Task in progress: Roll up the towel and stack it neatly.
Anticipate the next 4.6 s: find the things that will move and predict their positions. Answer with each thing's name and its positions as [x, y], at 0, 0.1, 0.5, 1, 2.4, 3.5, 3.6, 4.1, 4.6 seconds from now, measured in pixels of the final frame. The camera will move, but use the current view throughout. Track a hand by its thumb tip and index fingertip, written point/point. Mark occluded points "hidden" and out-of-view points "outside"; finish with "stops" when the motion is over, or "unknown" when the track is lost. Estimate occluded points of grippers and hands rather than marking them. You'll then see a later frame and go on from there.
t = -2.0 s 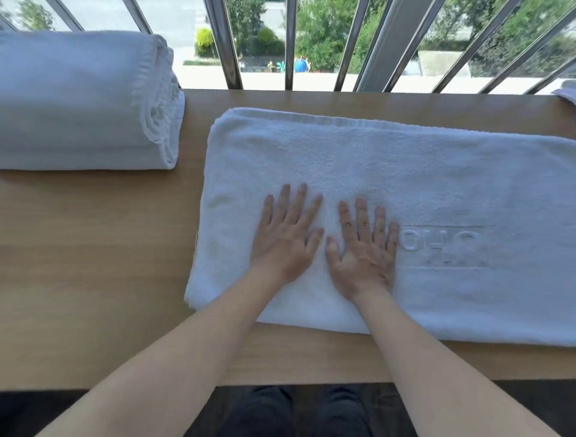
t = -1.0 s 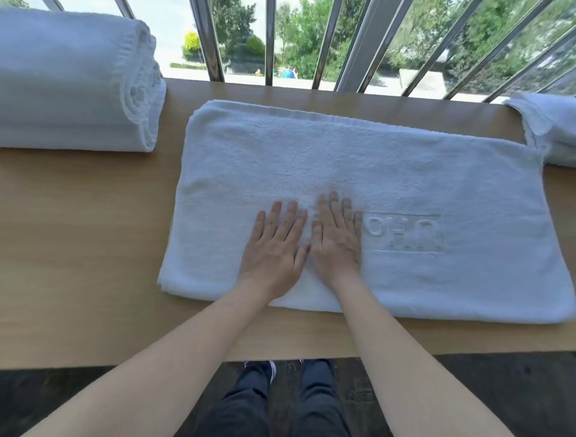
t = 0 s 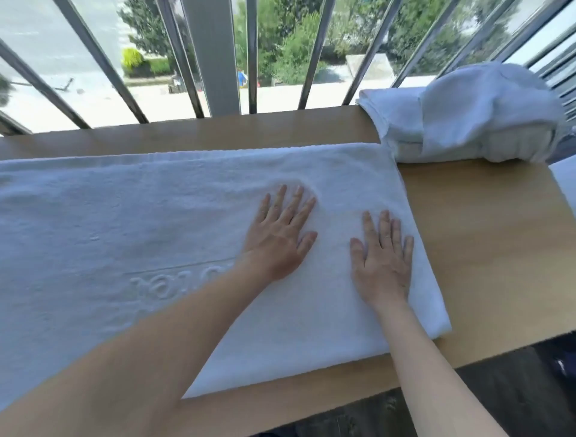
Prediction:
large white bath towel with embossed logo: [153, 252] [153, 252] [224, 226] [205, 223] [30, 271] [40, 282] [41, 287] [10, 288] [5, 292]
left hand: [313, 230]/[309, 194] [336, 218]/[334, 184] [394, 192]/[386, 163] [411, 171]/[379, 167] outside outside outside outside [1, 377]/outside
right hand: [356, 239]/[370, 212] [371, 236]/[386, 211] [406, 250]/[422, 247] [378, 236]/[387, 256] outside outside outside outside [60, 322]/[59, 276]

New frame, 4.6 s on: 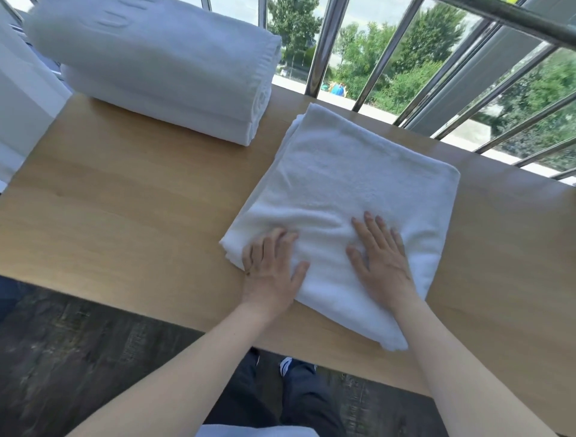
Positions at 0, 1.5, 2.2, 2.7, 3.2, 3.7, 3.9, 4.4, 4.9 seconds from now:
large white bath towel with embossed logo: [347, 212] [365, 207] stops
left hand: [304, 263]/[293, 236] [346, 216]/[346, 187] [346, 213]/[346, 183] [347, 214]/[347, 184] [348, 224]/[357, 207] [363, 159]/[377, 141] [369, 137]/[375, 122] [384, 157]/[394, 139] [358, 200]/[362, 171]
right hand: [351, 247]/[356, 216] [369, 194]/[372, 169] [451, 176]/[469, 164] [393, 231]/[407, 207] [386, 226]/[403, 209] [362, 225]/[383, 205] stops

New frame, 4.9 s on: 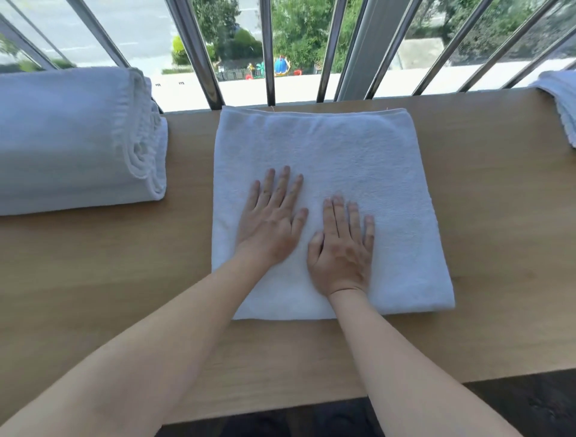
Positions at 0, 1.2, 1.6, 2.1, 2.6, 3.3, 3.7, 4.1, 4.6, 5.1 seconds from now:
large white bath towel with embossed logo: [322, 203] [322, 203] [322, 203] [319, 225] [316, 223] [311, 192] [315, 164] [312, 166] [312, 168] [305, 165]
left hand: [302, 208]/[295, 173] [278, 288]/[271, 246] [258, 296]/[252, 258] [284, 345]/[260, 299] [261, 347]/[242, 307] [213, 183]/[216, 178] [216, 114]/[220, 142] [230, 117]/[209, 159] [302, 123]/[288, 108] [299, 132]/[294, 105]
right hand: [320, 232]/[332, 201] [364, 271]/[380, 235] [382, 274]/[390, 244] [341, 325]/[341, 289] [363, 312]/[359, 285] [369, 171]/[373, 169] [329, 84]/[349, 111] [319, 97]/[338, 122] [309, 94]/[323, 117] [311, 132]/[314, 108]

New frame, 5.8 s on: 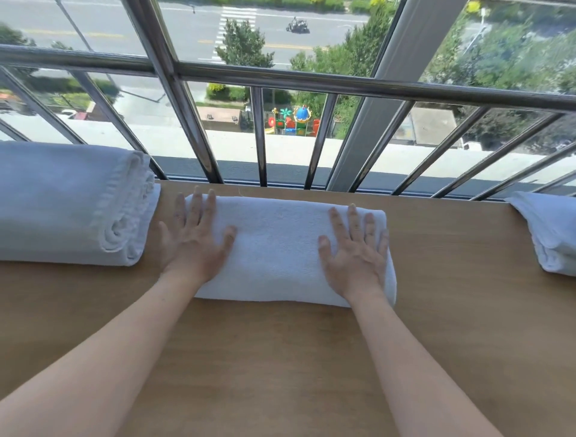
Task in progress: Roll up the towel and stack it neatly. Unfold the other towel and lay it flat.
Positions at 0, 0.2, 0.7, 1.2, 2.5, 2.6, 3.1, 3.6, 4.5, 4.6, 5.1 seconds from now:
large white bath towel with embossed logo: [279, 250] [283, 250] [286, 250] [257, 223] outside outside outside stops
left hand: [232, 223]/[210, 191] [226, 221]/[185, 192] [218, 202]/[185, 232] [181, 146]/[155, 178] outside outside outside outside [187, 349]/[198, 286] [252, 392]/[254, 316] [492, 411]/[453, 334]
right hand: [324, 236]/[336, 207] [335, 229]/[359, 206] [353, 218]/[381, 208] [340, 170]/[369, 154] [70, 118]/[122, 111] [59, 114]/[112, 106] outside/[7, 113] [38, 151]/[91, 127] [248, 355]/[278, 298] [317, 396]/[342, 334] outside/[549, 390]

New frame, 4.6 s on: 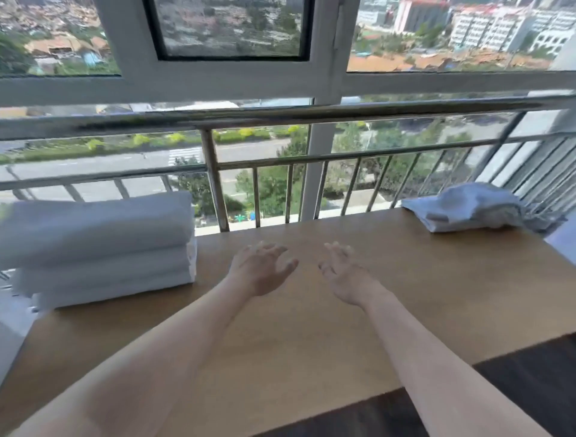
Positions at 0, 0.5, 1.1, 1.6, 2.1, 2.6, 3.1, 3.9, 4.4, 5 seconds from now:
small white hand towel: [477, 204] [477, 204] [477, 204] [477, 204] [480, 200] [506, 206] [462, 241] [339, 303] [310, 301] [306, 297]
left hand: [296, 260]/[286, 246] [395, 253]/[376, 241] [452, 229]/[432, 225] [479, 205]/[459, 197] [477, 202]/[462, 197] [483, 197]/[483, 198] [427, 230]/[418, 235] [269, 288]/[274, 304] [240, 293]/[237, 304] [238, 282]/[235, 283]
right hand: [323, 262]/[326, 242] [418, 264]/[419, 248] [469, 240]/[471, 231] [512, 208]/[515, 201] [492, 197]/[495, 199] [510, 184]/[514, 199] [455, 212]/[456, 232] [287, 252]/[299, 264] [244, 259]/[247, 257] [265, 260]/[259, 264]

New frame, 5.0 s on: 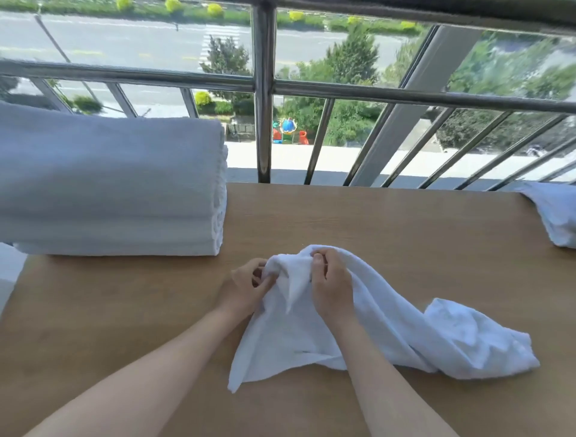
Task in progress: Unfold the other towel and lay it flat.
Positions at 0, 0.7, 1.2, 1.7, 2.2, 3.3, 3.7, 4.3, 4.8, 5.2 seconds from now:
small white hand towel: [369, 324] [353, 309] [348, 334] [346, 336] [366, 340] [412, 343] [407, 326] [429, 313] [429, 313] [455, 319]
left hand: [276, 273]/[271, 272] [259, 262]/[261, 251] [255, 280]/[252, 262] [295, 297]/[296, 263] [386, 353]/[366, 315] [441, 372]/[399, 352] [491, 352]/[446, 333] [523, 348]/[481, 320] [519, 367]/[500, 342] [528, 349]/[519, 364]
right hand: [320, 257]/[310, 261] [301, 290]/[308, 255] [305, 335]/[305, 298] [362, 325]/[367, 295] [402, 322]/[408, 326] [488, 261]/[501, 272] [484, 289]/[479, 271] [500, 305]/[480, 277] [518, 306]/[502, 284] [570, 373]/[564, 360]

